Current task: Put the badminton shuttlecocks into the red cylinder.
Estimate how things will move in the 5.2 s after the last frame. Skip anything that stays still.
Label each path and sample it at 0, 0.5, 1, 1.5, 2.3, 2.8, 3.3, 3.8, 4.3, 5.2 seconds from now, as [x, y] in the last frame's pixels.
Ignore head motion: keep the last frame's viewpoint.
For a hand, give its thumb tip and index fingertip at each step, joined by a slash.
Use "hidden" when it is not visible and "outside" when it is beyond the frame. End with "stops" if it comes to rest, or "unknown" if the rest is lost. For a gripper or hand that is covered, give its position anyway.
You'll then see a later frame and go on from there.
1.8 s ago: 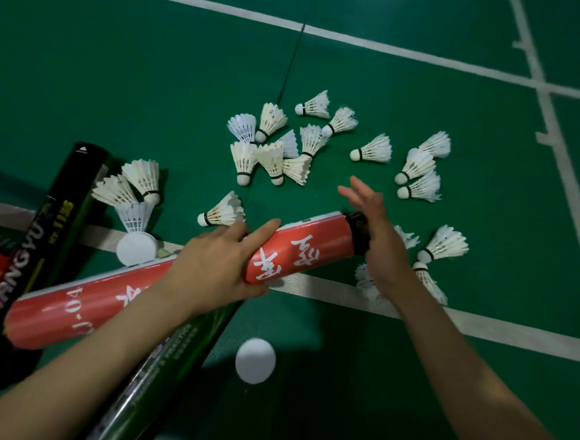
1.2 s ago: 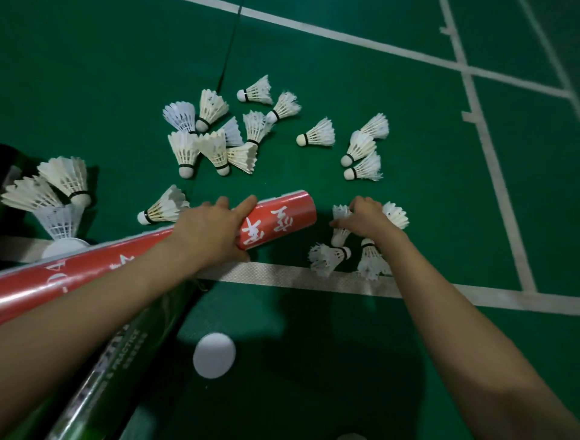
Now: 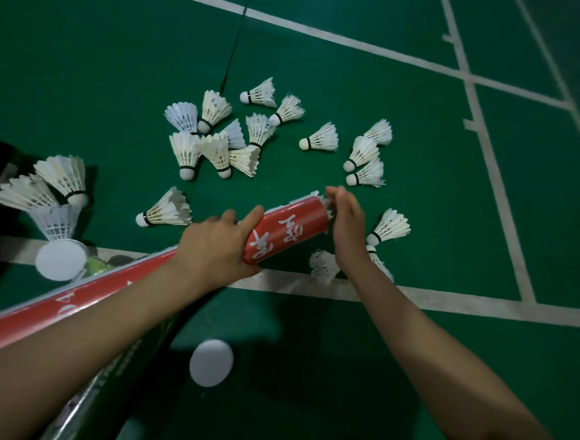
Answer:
red shuttlecock tube: [159, 274] [180, 264] [127, 264] [117, 256] [179, 224] [174, 231] [107, 263] [97, 281] [197, 223] [149, 265]
white feather shuttlecock: [325, 205] [340, 210] hidden hidden hidden hidden hidden hidden hidden hidden
white feather shuttlecock: [390, 227] [384, 229] [319, 187] [298, 179] hidden hidden hidden hidden hidden hidden
white feather shuttlecock: [362, 153] [362, 153] [362, 153] [362, 153] [356, 150] [349, 155] [279, 156] hidden hidden hidden
white feather shuttlecock: [367, 174] [367, 174] [367, 174] [367, 174] [367, 174] [367, 174] [367, 174] [367, 174] [373, 178] [307, 167]
left hand: [270, 262]/[264, 196] [283, 260]/[283, 195] [230, 254]/[221, 177] [215, 253]/[207, 172] [270, 220]/[262, 163] [266, 221]/[256, 160] [213, 247]/[190, 159] [223, 260]/[210, 171] [282, 220]/[278, 163] [257, 251]/[246, 178]
right hand: [339, 190]/[325, 189] [384, 211]/[398, 215] [330, 163]/[321, 168] [324, 155]/[294, 146] [355, 159]/[370, 133] [351, 146]/[348, 142] [289, 151]/[282, 155] [291, 161]/[265, 148] [369, 172]/[389, 158] [320, 165]/[314, 153]

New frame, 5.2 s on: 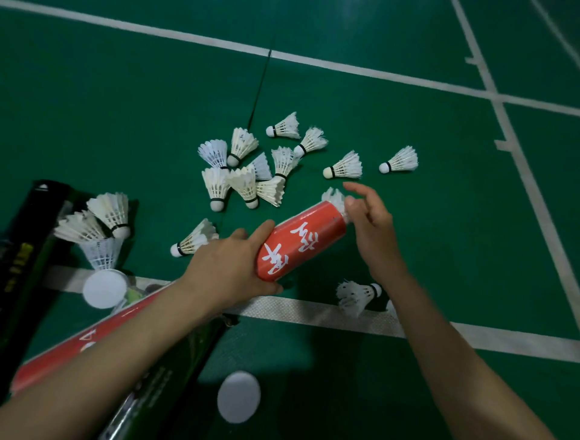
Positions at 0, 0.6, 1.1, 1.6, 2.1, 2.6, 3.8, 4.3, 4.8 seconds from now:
red shuttlecock tube: [186, 298] [182, 321] [169, 349] [165, 352] [173, 339] [193, 311] [163, 294] [167, 295] [168, 281]
white feather shuttlecock: [336, 201] [340, 230] [335, 250] [331, 269] [319, 239] [321, 200] [322, 213] hidden hidden
white feather shuttlecock: [357, 296] [357, 296] [357, 296] [347, 295] [334, 270] [354, 220] [364, 206] [336, 208] [322, 202]
left hand: [287, 284]/[276, 212] [289, 306]/[275, 231] [283, 335]/[282, 256] [274, 330]/[265, 257] [269, 317]/[257, 243] [251, 308]/[242, 228] [245, 293]/[242, 212] [248, 294]/[246, 215] [249, 280]/[247, 203]
right hand: [348, 197]/[342, 186] [345, 236]/[343, 218] [356, 251]/[324, 237] [356, 307]/[339, 270] [329, 280]/[318, 253] [345, 237]/[339, 186] [375, 186]/[368, 180] [329, 200]/[330, 203] [338, 193]/[312, 178]

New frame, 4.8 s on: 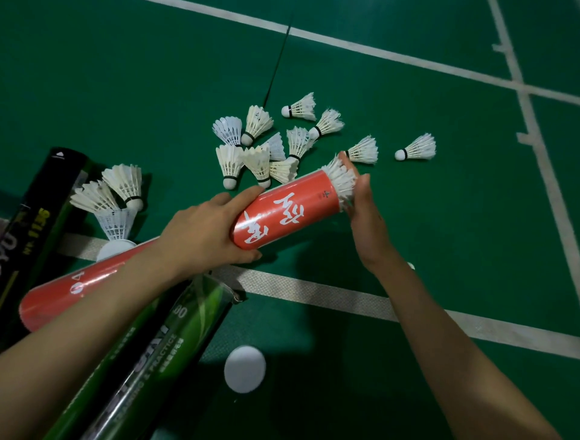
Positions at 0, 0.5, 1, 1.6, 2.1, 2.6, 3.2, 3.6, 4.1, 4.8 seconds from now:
red shuttlecock tube: [183, 251] [213, 215] [203, 222] [185, 258] [198, 254] [236, 220] [235, 222] [215, 234] [162, 270] [182, 318]
white feather shuttlecock: [362, 151] [358, 150] [358, 153] [347, 183] hidden hidden hidden hidden hidden hidden
white feather shuttlecock: [417, 149] [417, 149] [417, 149] [417, 149] [417, 149] [419, 146] [411, 150] [372, 170] [348, 209] hidden
left hand: [263, 255]/[264, 179] [292, 209]/[283, 153] [288, 220]/[281, 161] [273, 258]/[270, 180] [288, 251]/[285, 176] [316, 217]/[309, 161] [315, 219]/[308, 166] [298, 221]/[292, 159] [269, 266]/[270, 187] [291, 310]/[292, 236]
right hand: [359, 172]/[331, 157] [358, 152]/[358, 142] [370, 161]/[367, 154] [352, 164]/[345, 161] [369, 168]/[337, 158] [402, 155]/[408, 144] [397, 154]/[400, 154] [372, 170]/[383, 158] [364, 182]/[332, 175] [393, 277]/[418, 254]

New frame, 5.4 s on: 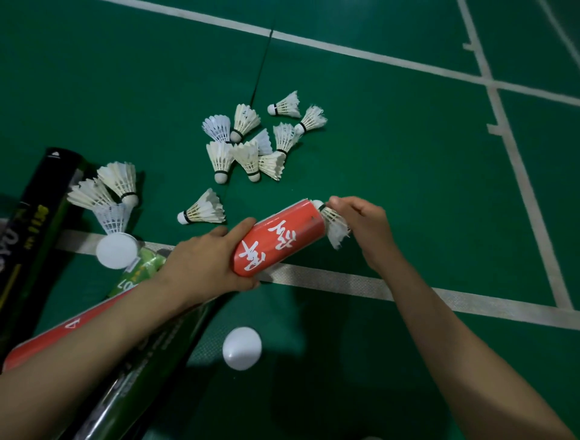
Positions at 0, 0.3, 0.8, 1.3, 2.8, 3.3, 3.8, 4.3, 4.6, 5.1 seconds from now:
red shuttlecock tube: [170, 292] [170, 282] [166, 266] [132, 268] [165, 263] [158, 261] [125, 266] [147, 259] [155, 262] [157, 265]
white feather shuttlecock: [220, 161] [220, 161] [220, 161] [220, 161] [220, 161] [220, 161] [226, 159] [282, 147] [309, 169] [312, 175]
left hand: [264, 282]/[256, 209] [257, 287]/[262, 209] [255, 268]/[259, 194] [220, 235]/[199, 177] [254, 246]/[242, 175] [215, 229]/[187, 173] [179, 236]/[149, 184] [228, 240]/[209, 168] [247, 247]/[234, 174] [250, 249]/[241, 177]
right hand: [331, 200]/[328, 207] [331, 179]/[317, 210] [308, 170]/[278, 193] [267, 161]/[268, 143] [308, 159]/[301, 141] [266, 169]/[264, 162] [225, 169]/[229, 148] [282, 151]/[272, 156] [287, 182]/[297, 167] [293, 181]/[295, 177]

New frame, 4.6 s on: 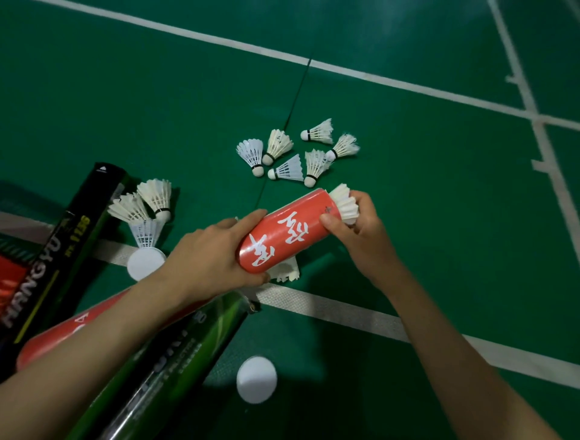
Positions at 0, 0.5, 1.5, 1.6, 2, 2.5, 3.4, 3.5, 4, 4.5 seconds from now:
red shuttlecock tube: [183, 286] [185, 288] [165, 279] [165, 281] [162, 275] [172, 272] [182, 248] [184, 246] [191, 245] [182, 253]
white feather shuttlecock: [343, 204] [345, 209] [322, 195] stops
left hand: [273, 278]/[267, 202] [276, 279]/[273, 205] [249, 279]/[252, 205] [251, 279]/[252, 206] [248, 279]/[256, 208] [248, 274]/[253, 203] [228, 266]/[232, 193] [229, 263]/[230, 189] [233, 269]/[239, 195] [234, 272]/[242, 199]
right hand: [319, 214]/[331, 200] [325, 214]/[327, 210] [302, 223]/[299, 198] [303, 222]/[301, 197] [303, 240]/[302, 212] [299, 228]/[307, 199] [281, 213]/[295, 187] [304, 196]/[317, 171] [311, 198]/[321, 179] [300, 202]/[299, 190]

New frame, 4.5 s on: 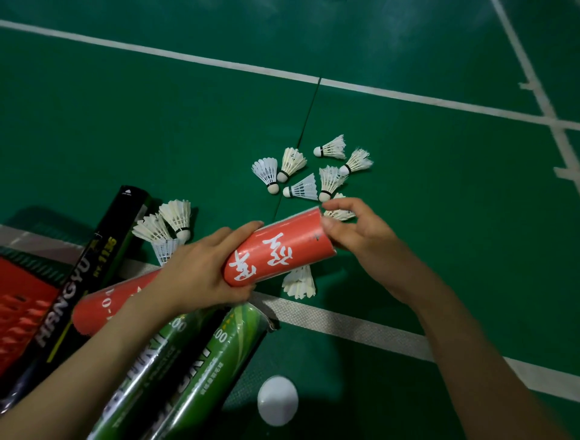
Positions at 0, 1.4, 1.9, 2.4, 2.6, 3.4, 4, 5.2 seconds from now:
red shuttlecock tube: [204, 274] [178, 301] [154, 342] [154, 367] [155, 370] [195, 345] [247, 315] [308, 255]
white round tube cap: [277, 400] [277, 400] [277, 400] [276, 400] [283, 362] hidden hidden hidden
left hand: [254, 292]/[260, 219] [259, 286]/[253, 223] [248, 316]/[237, 252] [248, 336]/[239, 268] [248, 337]/[240, 270] [271, 323]/[258, 248] [305, 307]/[291, 232] [240, 309]/[222, 244]
right hand: [318, 223]/[316, 210] [320, 252]/[331, 232] [264, 396]/[272, 350] [279, 425]/[272, 367] [276, 378]/[278, 345] [302, 263]/[308, 246] [322, 226]/[340, 227] [290, 277]/[275, 232]

